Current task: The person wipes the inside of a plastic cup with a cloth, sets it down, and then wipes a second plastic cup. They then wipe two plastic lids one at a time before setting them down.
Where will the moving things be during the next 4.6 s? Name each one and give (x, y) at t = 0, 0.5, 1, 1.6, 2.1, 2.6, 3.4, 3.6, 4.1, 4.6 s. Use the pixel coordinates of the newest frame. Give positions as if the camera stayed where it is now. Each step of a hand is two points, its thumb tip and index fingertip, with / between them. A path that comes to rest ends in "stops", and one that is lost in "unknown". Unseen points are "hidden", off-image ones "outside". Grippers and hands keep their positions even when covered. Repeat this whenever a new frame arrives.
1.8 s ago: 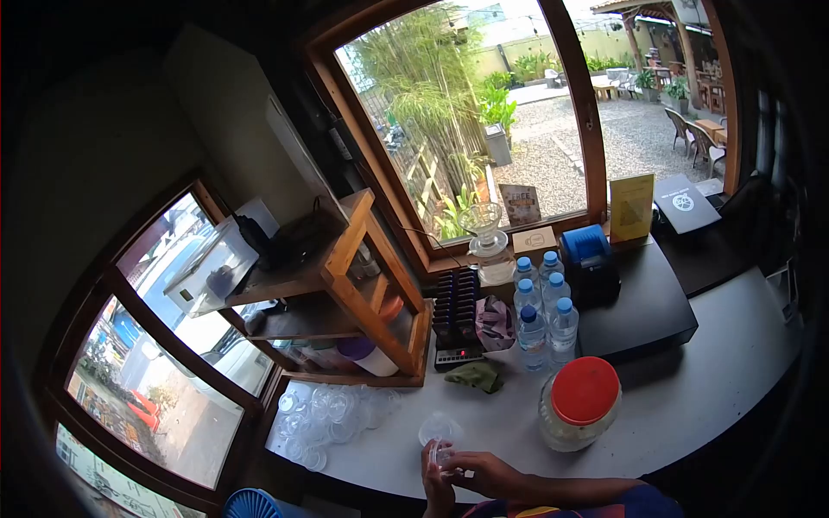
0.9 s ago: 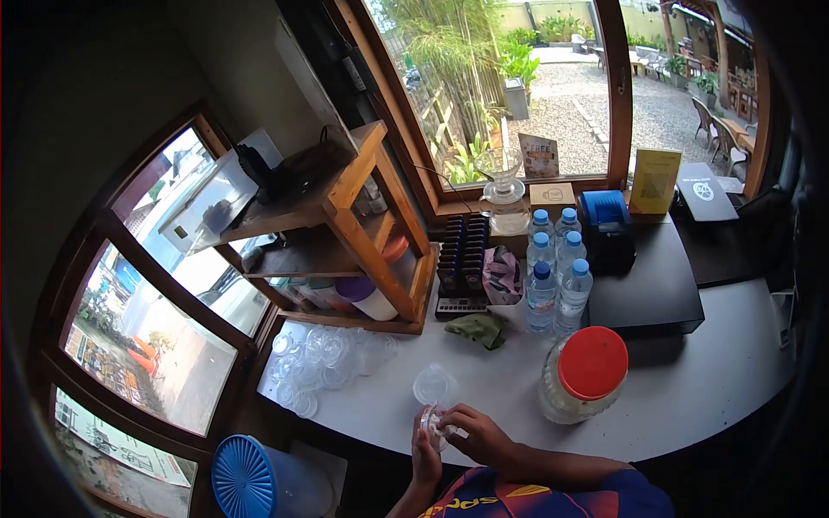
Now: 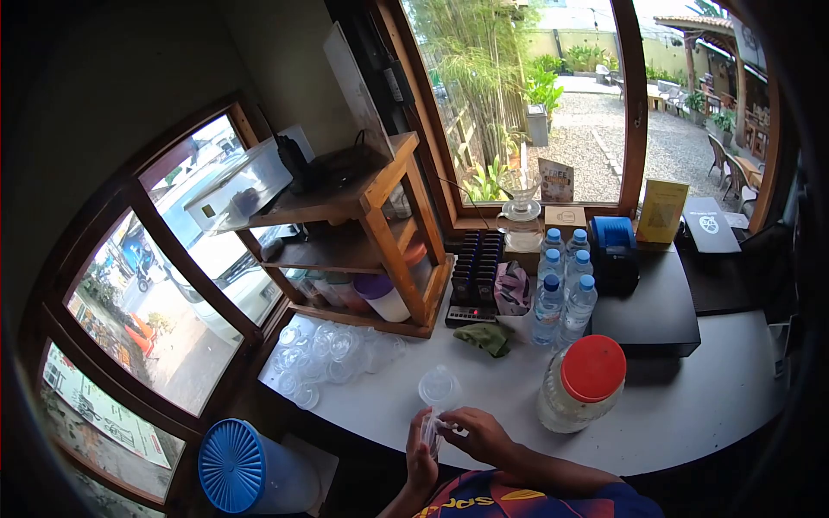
crumpled white wiping cloth: (440, 426) (439, 428) (471, 413) (420, 426) (361, 449) (407, 449) (432, 442) (437, 447) (457, 444) (458, 439)
clear plastic cup lid: (430, 431) (429, 438) (424, 438) (411, 438) (356, 438) (401, 437) (426, 441) (426, 440) (448, 456) (449, 434)
left hand: (416, 441)/(427, 409) (441, 454)/(424, 421) (454, 455)/(403, 418) (436, 453)/(389, 421) (379, 457)/(334, 417) (417, 457)/(387, 416) (446, 449)/(418, 418) (441, 435)/(416, 413) (432, 424)/(459, 430) (437, 410)/(440, 405)
right hand: (443, 436)/(443, 421) (437, 439)/(431, 430) (474, 417)/(471, 411) (427, 440)/(421, 426) (370, 462)/(365, 449) (414, 462)/(410, 452) (435, 446)/(428, 442) (439, 457)/(436, 460) (455, 453)/(448, 449) (458, 446)/(449, 441)

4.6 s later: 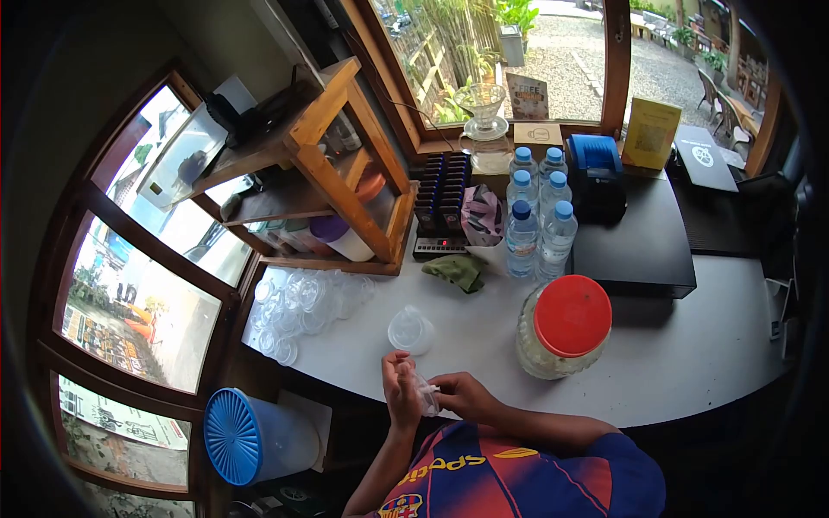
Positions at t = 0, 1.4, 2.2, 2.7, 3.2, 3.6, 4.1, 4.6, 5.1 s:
crumpled white wiping cloth: (429, 392) (432, 325) (434, 313) (434, 312) (448, 322) (455, 346) (371, 314) (352, 311) (357, 315)
clear plastic cup lid: (417, 387) (405, 330) stops
clear plastic cup lid: hidden hidden hidden (306, 293) (306, 293) (299, 286) (353, 308) (347, 304) (349, 328)
left hand: (400, 363)/(406, 355) (398, 336)/(386, 319) (394, 331)/(392, 315) (391, 330)/(395, 315) (321, 301)/(287, 293) (315, 291)/(286, 275) (329, 314)/(369, 290) (319, 306)/(365, 288) (320, 328)/(366, 309)
right hand: (428, 400)/(420, 394) (417, 325)/(418, 315) (419, 316)/(420, 311) (421, 314)/(423, 311) (447, 313)/(441, 313) (456, 347)/(455, 331) (372, 325)/(376, 314) (357, 331)/(351, 313) (355, 337)/(354, 322)

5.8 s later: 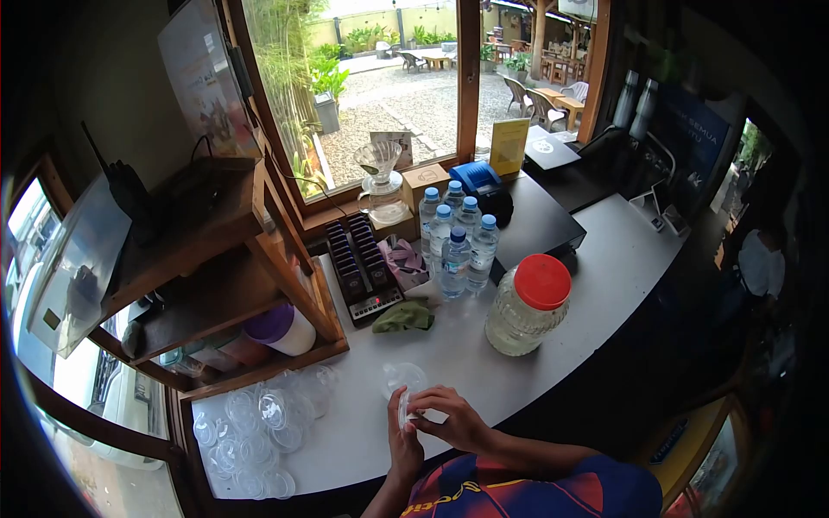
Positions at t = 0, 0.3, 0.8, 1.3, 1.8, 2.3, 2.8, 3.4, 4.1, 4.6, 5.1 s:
crumpled white wiping cloth: (413, 414) (418, 413) (434, 411) (439, 405) (465, 387) (464, 393) (466, 391) (469, 371) (428, 362) (424, 364) hidden
clear plastic cup lid: (404, 409) (408, 408) (428, 408) (439, 409) (465, 397) (464, 390) (468, 397) (451, 398) (404, 376) stops
left hand: (405, 426)/(400, 388) (403, 422)/(400, 388) (428, 420)/(424, 387) (447, 422)/(419, 394) (496, 412)/(448, 382) (496, 391)/(418, 387) (502, 397)/(426, 394) (488, 395)/(417, 390) (430, 375)/(384, 371) (404, 384)/(382, 379) (395, 380)/(379, 365)
right hand: (411, 425)/(408, 410) (425, 434)/(419, 423) (437, 416)/(435, 403) (448, 411)/(442, 403) (469, 388)/(458, 386) (468, 398)/(452, 392) (466, 387)/(448, 389) (470, 357)/(466, 365) (417, 368)/(409, 357) (416, 370)/(401, 358) (413, 362)/(396, 355)

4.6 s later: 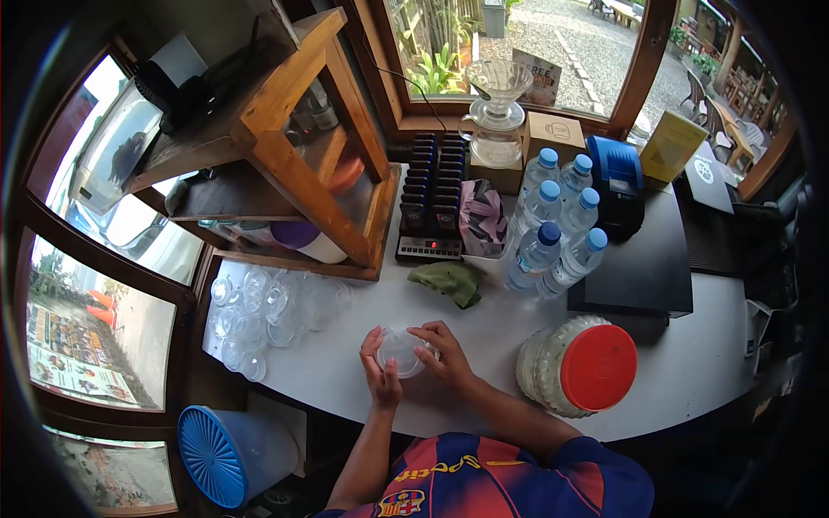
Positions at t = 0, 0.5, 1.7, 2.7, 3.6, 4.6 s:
crumpled white wiping cloth: (429, 350) hidden (437, 332) (439, 342) (332, 487) outside
clear plastic cup lid: (277, 302) (277, 302) (274, 299) (362, 400) (331, 484) outside
left hand: (393, 359)/(379, 339) (387, 350)/(383, 325) (290, 304)/(253, 299) (382, 424)/(352, 391) (338, 511)/(322, 471) outside
right hand: (417, 352)/(410, 330) (418, 342)/(407, 325) (433, 334)/(430, 323) (433, 344)/(449, 338) (344, 495)/(331, 483) outside

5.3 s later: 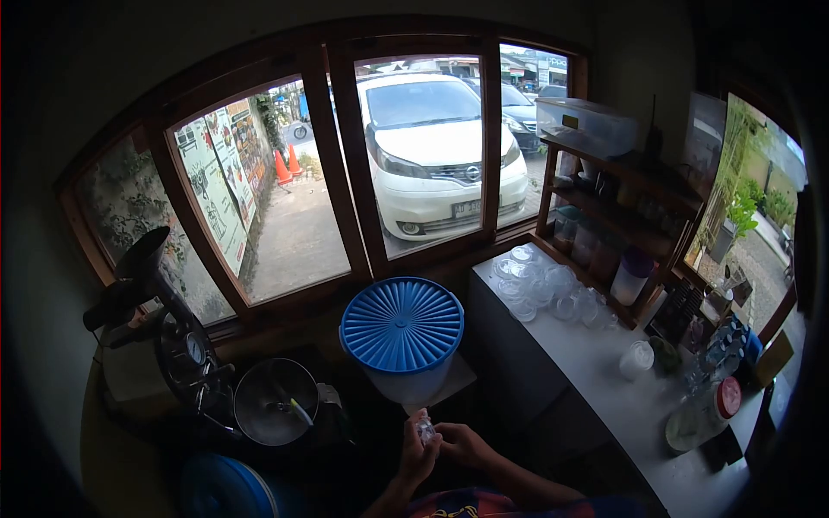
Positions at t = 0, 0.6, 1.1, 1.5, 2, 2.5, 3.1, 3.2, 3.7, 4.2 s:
crumpled white wiping cloth: (427, 431) (469, 429) (531, 412) (571, 406) (629, 403) (607, 405) (591, 389) (579, 381) (550, 348) (560, 355)
clear plastic cup lid: (424, 429) (467, 427) (527, 413) (567, 404) (633, 399) (618, 400) (597, 379) (583, 369) (550, 344) (556, 353)
left hand: (436, 435)/(421, 413) (475, 437)/(468, 411) (532, 421)/(530, 398) (575, 410)/(567, 391) (641, 406)/(635, 386) (625, 405)/(618, 384) (606, 382)/(598, 366) (593, 374)/(584, 357) (556, 351)/(557, 336) (559, 359)/(564, 344)
right hand: (431, 441)/(426, 435) (466, 436)/(463, 428) (536, 413)/(529, 407) (567, 426)/(558, 429) (629, 408)/(624, 406) (608, 408)/(605, 405) (588, 391)/(588, 385) (573, 386)/(572, 383) (549, 352)/(548, 346) (564, 355)/(559, 354)

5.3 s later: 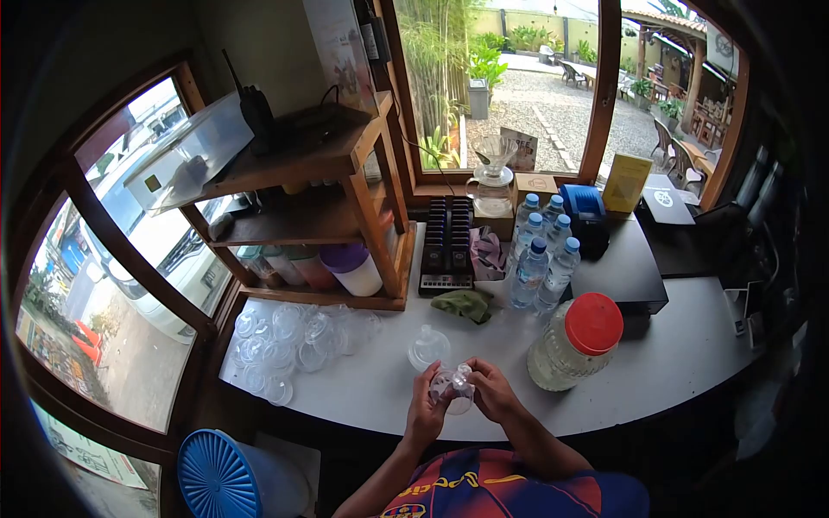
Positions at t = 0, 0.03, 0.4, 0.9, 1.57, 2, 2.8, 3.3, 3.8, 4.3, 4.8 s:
crumpled white wiping cloth: (462, 377) (468, 376) (464, 353) (458, 341) (458, 335) (455, 335) (460, 337) (455, 342) (453, 343) (459, 336) (465, 343)
clear plastic cup lid: (451, 390) (454, 388) (439, 354) (433, 344) (437, 344) (436, 344) (436, 345) (434, 353) stops
left hand: (454, 390)/(437, 364) (454, 388)/(438, 362) (433, 355)/(417, 340) (422, 339)/(413, 334) (421, 335)/(417, 327) (417, 337)/(419, 324) (408, 346)/(413, 331) (418, 353)/(411, 343) (420, 353)/(414, 340) (385, 339)/(369, 323) (378, 332)/(368, 309)
right hand: (466, 374)/(461, 369) (468, 372)/(465, 367) (457, 352)/(453, 348) (444, 338)/(445, 334) (447, 337)/(446, 330) (445, 338)/(444, 330) (448, 339)/(447, 331) (444, 344)/(447, 341) (442, 347)/(442, 337) (462, 329)/(449, 328) (461, 346)/(467, 333)

